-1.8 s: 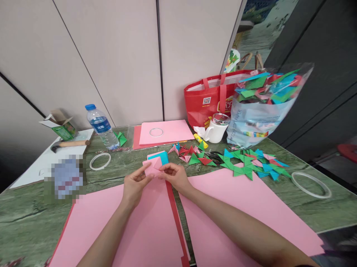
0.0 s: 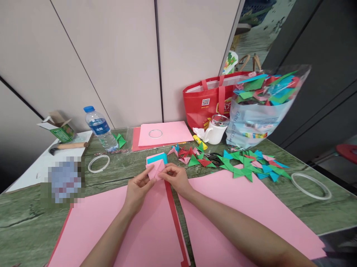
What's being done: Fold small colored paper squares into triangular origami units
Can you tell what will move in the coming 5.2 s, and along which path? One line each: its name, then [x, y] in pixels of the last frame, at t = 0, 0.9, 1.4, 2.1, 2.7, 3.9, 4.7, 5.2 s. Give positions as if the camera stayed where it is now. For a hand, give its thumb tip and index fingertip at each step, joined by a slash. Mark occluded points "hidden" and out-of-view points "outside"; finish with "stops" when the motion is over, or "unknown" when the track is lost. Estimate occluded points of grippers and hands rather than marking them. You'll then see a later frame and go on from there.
right hand: [160, 174]/[161, 176] [160, 174]/[163, 175] [160, 174]/[162, 174] [161, 174]/[159, 169] [161, 176]/[159, 170] [159, 178]/[161, 171] [161, 176]/[159, 170] [164, 170]/[162, 163]

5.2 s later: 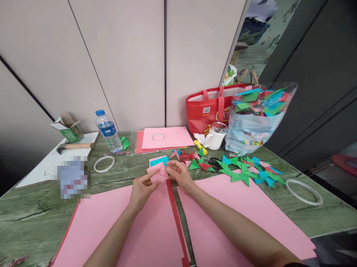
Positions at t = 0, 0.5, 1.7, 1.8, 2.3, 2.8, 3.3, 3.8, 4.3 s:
pink folded origami paper: [158, 173] [161, 176] [161, 177] [162, 177] [163, 178] [161, 179] [161, 180] [160, 179] [156, 177]
right hand: [168, 171]/[166, 165] [166, 173]/[166, 174] [164, 174]/[170, 181] [164, 174]/[170, 181] [165, 176]/[168, 180] [164, 176]/[166, 181] [166, 173]/[166, 175] [164, 172]/[166, 179] [161, 176]/[163, 176]

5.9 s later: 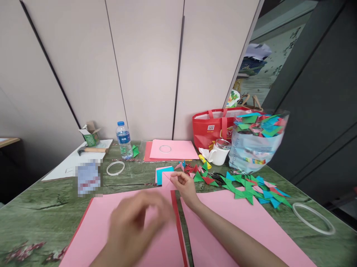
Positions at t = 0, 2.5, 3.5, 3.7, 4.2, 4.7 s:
pink folded origami paper: [169, 180] [166, 191] [169, 187] [169, 190] [170, 195] [171, 191]
left hand: [152, 197]/[156, 194] [165, 184]/[165, 182] [167, 182]/[166, 188] [169, 184]/[168, 191] [167, 184]/[164, 194] [170, 184]/[165, 197]

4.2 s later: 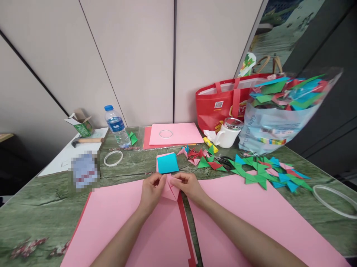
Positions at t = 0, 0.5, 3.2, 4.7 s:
pink folded origami paper: [171, 188] [171, 183] [161, 172] [168, 169]
left hand: [166, 175]/[164, 187] [170, 176]/[165, 190] [156, 169]/[160, 177] [167, 178]/[169, 175]
right hand: [172, 181]/[171, 183] [173, 176]/[172, 178] [176, 183]/[169, 174] [173, 179]/[173, 175]

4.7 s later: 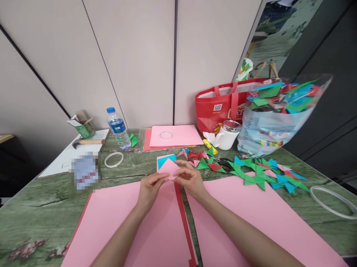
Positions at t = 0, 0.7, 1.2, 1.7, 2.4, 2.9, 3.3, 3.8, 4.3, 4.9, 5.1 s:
pink folded origami paper: [169, 169] [170, 168] [170, 168] [169, 168] [170, 170] [172, 170] [169, 173] [169, 174] [169, 174] [169, 178] [170, 178]
left hand: [168, 179]/[170, 176] [169, 178]/[168, 176] [170, 178]/[168, 177] [170, 178]/[167, 175] [170, 178]/[167, 175] [170, 178]/[166, 172] [171, 179]/[164, 166] [169, 178]/[164, 166] [169, 180]/[166, 174] [169, 180]/[169, 177] [170, 179]/[170, 178]
right hand: [173, 179]/[174, 176] [173, 178]/[173, 176] [174, 176]/[173, 177] [173, 176]/[177, 173] [173, 177]/[176, 167] [173, 176]/[174, 172] [171, 180]/[174, 175] [174, 181]/[176, 169] [174, 180]/[171, 174] stops

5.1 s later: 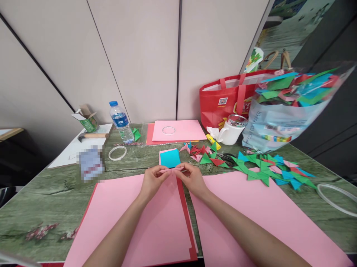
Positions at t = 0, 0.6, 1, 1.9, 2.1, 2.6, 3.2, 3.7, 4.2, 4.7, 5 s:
pink folded origami paper: [172, 171] [175, 174] [174, 171] [169, 174] [172, 172] [173, 174] [173, 172] [172, 170] [224, 151] stops
left hand: [172, 172]/[172, 172] [174, 174]/[174, 177] [175, 174]/[177, 176] [171, 172]/[170, 174] [172, 175]/[171, 167] [176, 176]/[176, 179] [174, 171]/[175, 179] [171, 171]/[171, 177] [162, 171]/[165, 163] [162, 171]/[167, 168] [164, 170]/[165, 158]
right hand: [176, 171]/[174, 170] [177, 170]/[182, 163] [177, 168]/[174, 166] [174, 173]/[169, 173] [174, 172]/[172, 174] [174, 172]/[173, 175] [176, 168]/[177, 173] [176, 167]/[179, 170] [175, 169]/[174, 172] [181, 168]/[175, 165] [178, 167]/[173, 164]

